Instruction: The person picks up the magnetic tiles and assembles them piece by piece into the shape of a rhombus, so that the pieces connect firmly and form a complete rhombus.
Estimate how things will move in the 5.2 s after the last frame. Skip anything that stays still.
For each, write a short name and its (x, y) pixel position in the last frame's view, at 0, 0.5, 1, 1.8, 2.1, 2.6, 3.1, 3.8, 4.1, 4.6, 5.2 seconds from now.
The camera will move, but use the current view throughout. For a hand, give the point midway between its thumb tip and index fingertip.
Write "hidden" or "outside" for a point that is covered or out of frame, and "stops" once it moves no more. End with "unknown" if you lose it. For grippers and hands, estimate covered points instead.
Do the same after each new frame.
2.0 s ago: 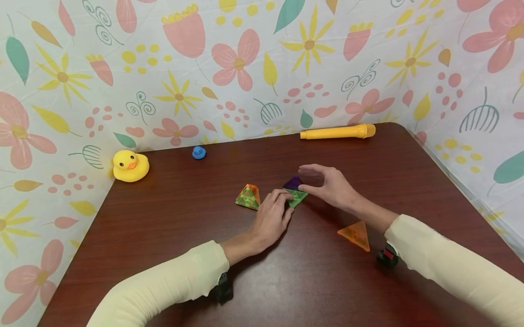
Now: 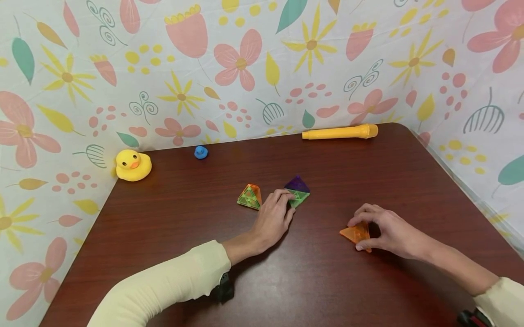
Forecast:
orange triangular magnetic tile: (358, 234) (357, 232) (355, 228) (350, 227) (344, 222) (326, 214) (314, 200) (302, 198) stops
right hand: (360, 239) (360, 236) (359, 230) (357, 226) (353, 221) (336, 214) (324, 198) (314, 196) (312, 196) (311, 194) (312, 192)

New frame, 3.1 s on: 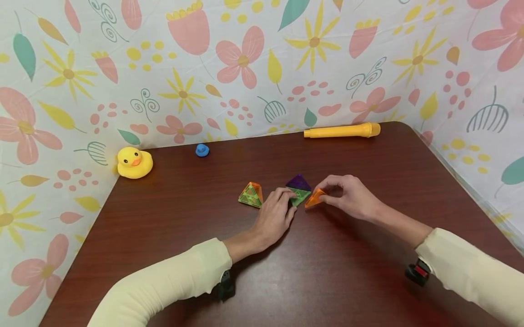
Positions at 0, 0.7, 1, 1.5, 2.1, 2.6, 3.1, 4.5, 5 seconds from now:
orange triangular magnetic tile: (315, 199) (304, 197) stops
right hand: (326, 197) (315, 195) (314, 195) (313, 193) (313, 190) (314, 189) (313, 188) stops

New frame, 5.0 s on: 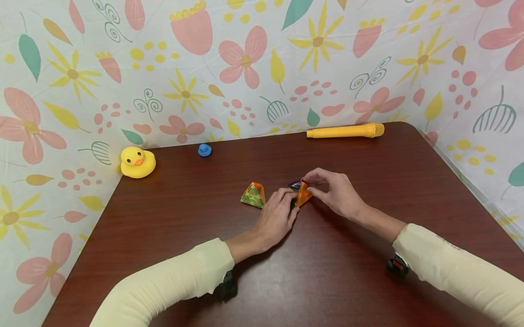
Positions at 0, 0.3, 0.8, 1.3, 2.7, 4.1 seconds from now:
left hand: (307, 202) (306, 203) (306, 203) (307, 202) (266, 191) (263, 195)

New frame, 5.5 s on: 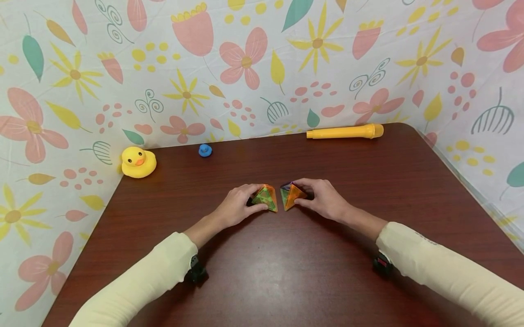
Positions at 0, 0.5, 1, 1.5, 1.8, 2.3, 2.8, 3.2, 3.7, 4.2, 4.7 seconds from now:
right hand: (302, 194) (298, 195) (299, 195) (308, 196) (308, 196) (308, 196) (307, 195) (307, 194) (306, 193) (301, 192) (286, 198)

